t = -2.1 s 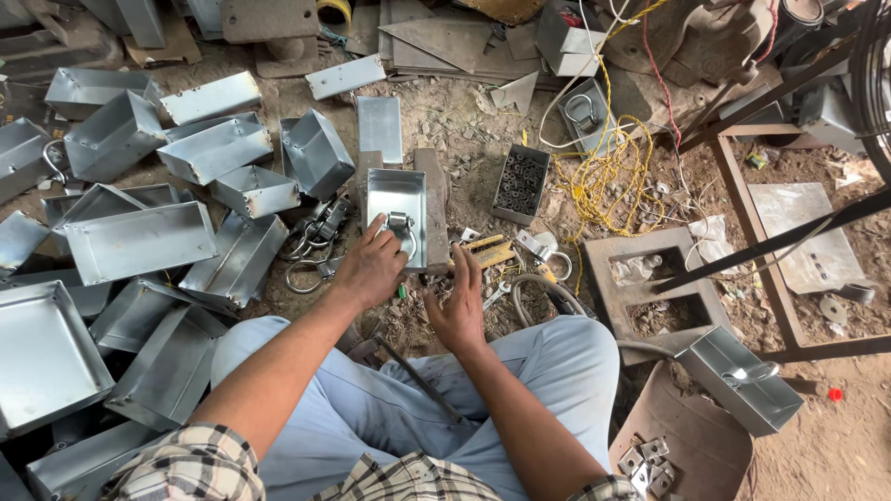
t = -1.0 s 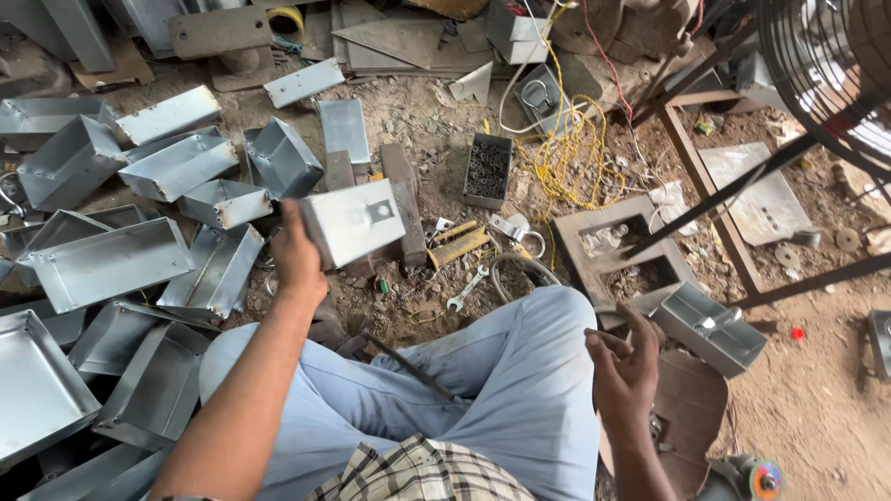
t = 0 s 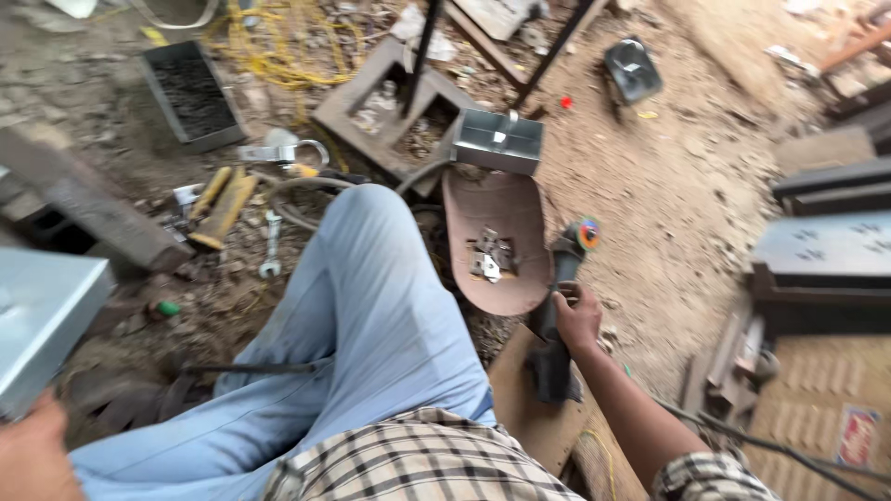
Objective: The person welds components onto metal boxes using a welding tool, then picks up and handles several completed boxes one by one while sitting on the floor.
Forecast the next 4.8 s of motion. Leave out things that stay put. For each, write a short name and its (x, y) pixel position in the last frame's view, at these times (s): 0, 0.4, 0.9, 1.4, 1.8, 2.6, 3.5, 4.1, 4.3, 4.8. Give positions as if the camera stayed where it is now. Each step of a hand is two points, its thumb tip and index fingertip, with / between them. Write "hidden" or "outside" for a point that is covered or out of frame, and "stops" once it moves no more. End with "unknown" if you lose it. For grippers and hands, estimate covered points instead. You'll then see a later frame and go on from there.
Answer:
galvanized metal box with latch tab: (42, 320) (25, 320) (47, 327) (49, 329) (15, 304) outside outside stops
yellow and black welding electrode holder: (331, 178) (331, 178) (352, 169) (339, 148) (210, 76) (62, 244) (219, 223) stops
right hand: (559, 294)/(565, 286) (471, 214)/(476, 194) (351, 153)/(369, 154) (349, 147)/(352, 157) (234, 71)/(226, 82) (77, 234)/(66, 224) (226, 246)/(239, 232) (231, 247)/(242, 242) (230, 246)/(242, 241) (235, 244)/(243, 234)

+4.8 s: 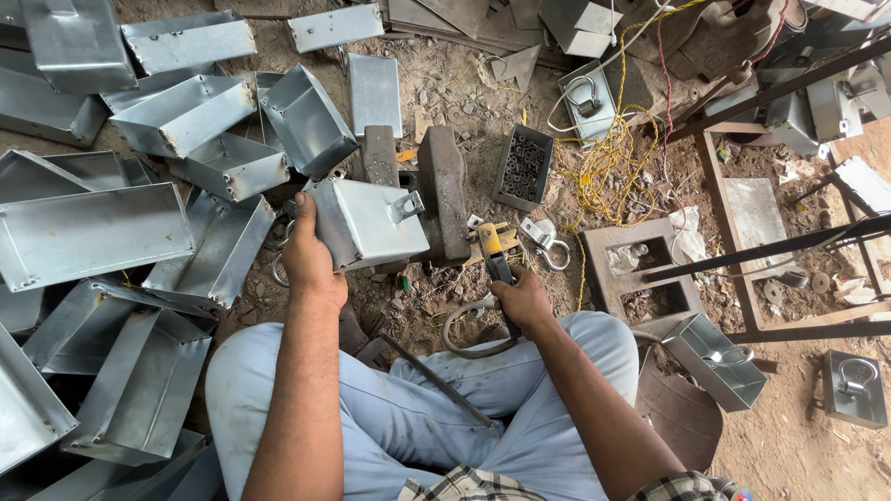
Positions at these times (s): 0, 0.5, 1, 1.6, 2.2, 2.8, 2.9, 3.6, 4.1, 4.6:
yellow and black welding electrode holder: (497, 266) (496, 267) (498, 265) (503, 265) (439, 243) stops
left hand: (298, 199)/(325, 198) (298, 201)/(324, 198) (297, 199)/(325, 196) (298, 198)/(327, 197) (315, 192)/(352, 200) stops
right hand: (495, 287)/(497, 281) (493, 287)/(496, 283) (496, 287)/(498, 283) (510, 278)/(497, 258) (420, 286)/(457, 227) stops

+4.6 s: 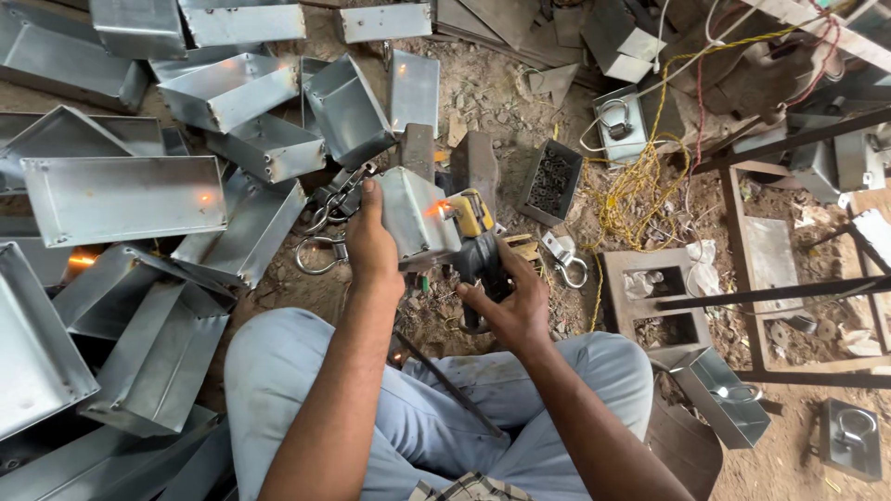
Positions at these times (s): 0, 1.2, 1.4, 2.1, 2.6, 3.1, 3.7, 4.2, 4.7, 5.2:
galvanized metal box with latch tab: (415, 216) (419, 217) (416, 216) (415, 215) (418, 216) (412, 217) (414, 217) (415, 216) (411, 217) (386, 218)
yellow and black welding electrode holder: (477, 249) (478, 254) (483, 258) (484, 256) (478, 251) (482, 256) (492, 254) (500, 253) stops
left hand: (366, 184)/(398, 192) (368, 187)/(397, 194) (369, 185)/(397, 196) (365, 183)/(399, 192) (367, 184)/(397, 196) (369, 184)/(397, 193) (366, 183)/(386, 178) (366, 184)/(398, 193) (354, 187)/(380, 200) (305, 194)/(335, 190)
right hand: (462, 289)/(502, 238) (459, 294)/(496, 241) (462, 294)/(498, 243) (472, 294)/(494, 255) (463, 294)/(501, 247) (464, 296)/(491, 242) (483, 296)/(496, 246) (483, 292)/(507, 250) (490, 290)/(512, 249) (519, 274)/(491, 258)

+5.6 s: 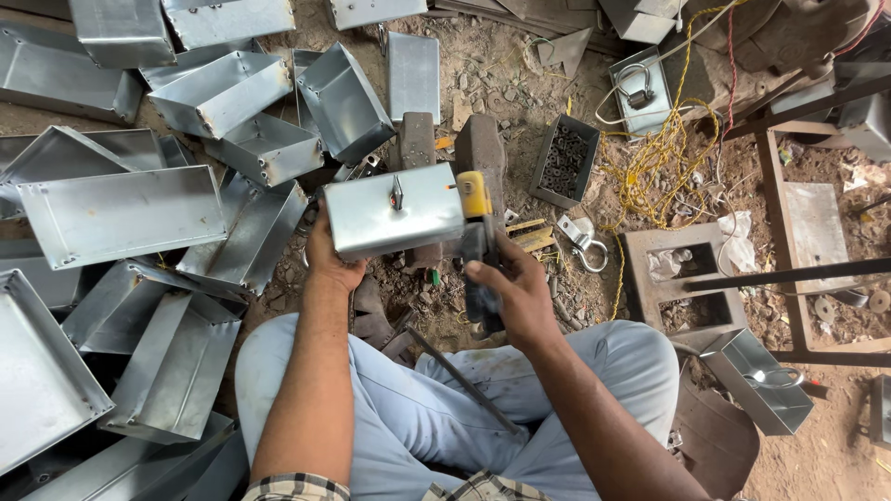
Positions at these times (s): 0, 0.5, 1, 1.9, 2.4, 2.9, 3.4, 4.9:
galvanized metal box with latch tab: (393, 212) (382, 216) (384, 213) (379, 215) (382, 211) (382, 210) (383, 210) (492, 254)
yellow and black welding electrode holder: (477, 239) (429, 227) (421, 227) (444, 215) (424, 229) (420, 229) (429, 234) (597, 239)
left hand: (319, 200)/(351, 202) (328, 214)/(352, 215) (329, 217)/(353, 220) (330, 219)/(351, 219) (325, 218)/(348, 213) (327, 213)/(351, 213) (340, 222)/(356, 215) (402, 215)/(438, 206)
right hand: (474, 268)/(478, 235) (416, 266)/(452, 222) (409, 266)/(438, 225) (426, 248)/(445, 218) (412, 267)/(451, 226) (407, 267)/(440, 229) (413, 269)/(426, 219) (593, 285)/(586, 264)

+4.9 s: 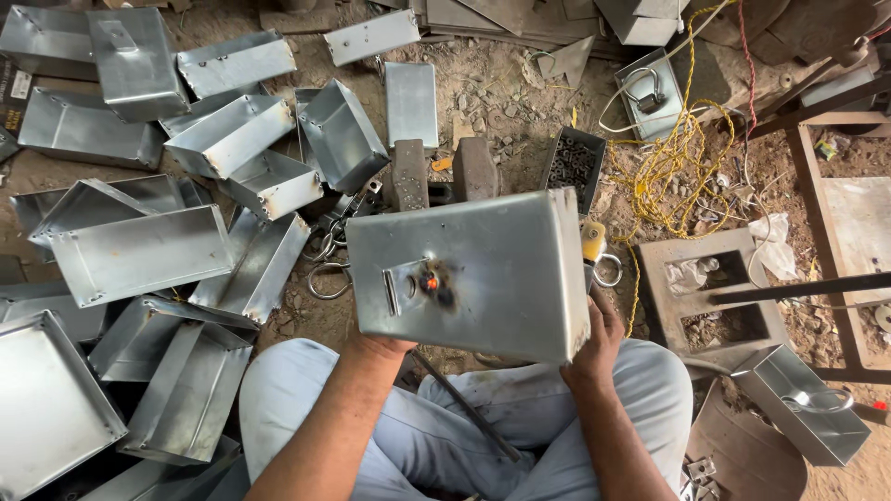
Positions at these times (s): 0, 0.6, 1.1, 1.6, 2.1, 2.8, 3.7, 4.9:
galvanized metal box with latch tab: (466, 276) (453, 233) (443, 193) stops
yellow and black welding electrode holder: (590, 253) (585, 286) (586, 286) (554, 280) (491, 218) (483, 219) stops
left hand: (378, 242)/(412, 231) (361, 211)/(397, 201) (370, 169)/(391, 178) (378, 181)/(377, 188) (487, 332)/(482, 287) (482, 340)/(480, 287) (482, 338)/(479, 288) (468, 335)/(468, 288)
right hand: (587, 300)/(583, 279) (590, 300)/(590, 274) (612, 307)/(579, 286) (564, 304)/(557, 265) (477, 244)/(512, 208) (469, 244)/(503, 210) stops

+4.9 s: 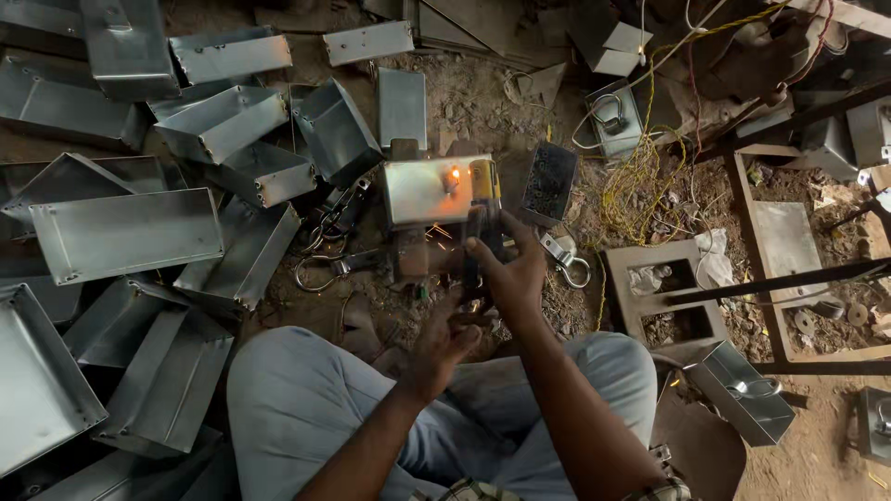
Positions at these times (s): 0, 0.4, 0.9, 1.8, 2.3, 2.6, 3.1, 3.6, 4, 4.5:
yellow and black welding electrode holder: (482, 220) (493, 220) (505, 230) (627, 252) (612, 262) (616, 269) (651, 255) (649, 283) (604, 284) (603, 288)
left hand: (474, 325)/(470, 283) (487, 328)/(489, 291) (486, 326)/(494, 307) (353, 347)/(350, 329) (332, 357)/(327, 348) (326, 355)/(321, 346) (336, 348)/(329, 339) (337, 350)/(328, 344) (331, 342)/(323, 334) (193, 7)/outside
right hand: (472, 243)/(501, 212) (483, 243)/(507, 213) (509, 246)/(513, 219) (620, 266)/(620, 251) (602, 275)/(621, 276) (615, 281)/(626, 284) (632, 274)/(641, 270) (634, 282)/(638, 270) (601, 280)/(595, 278) (604, 286)/(599, 282)

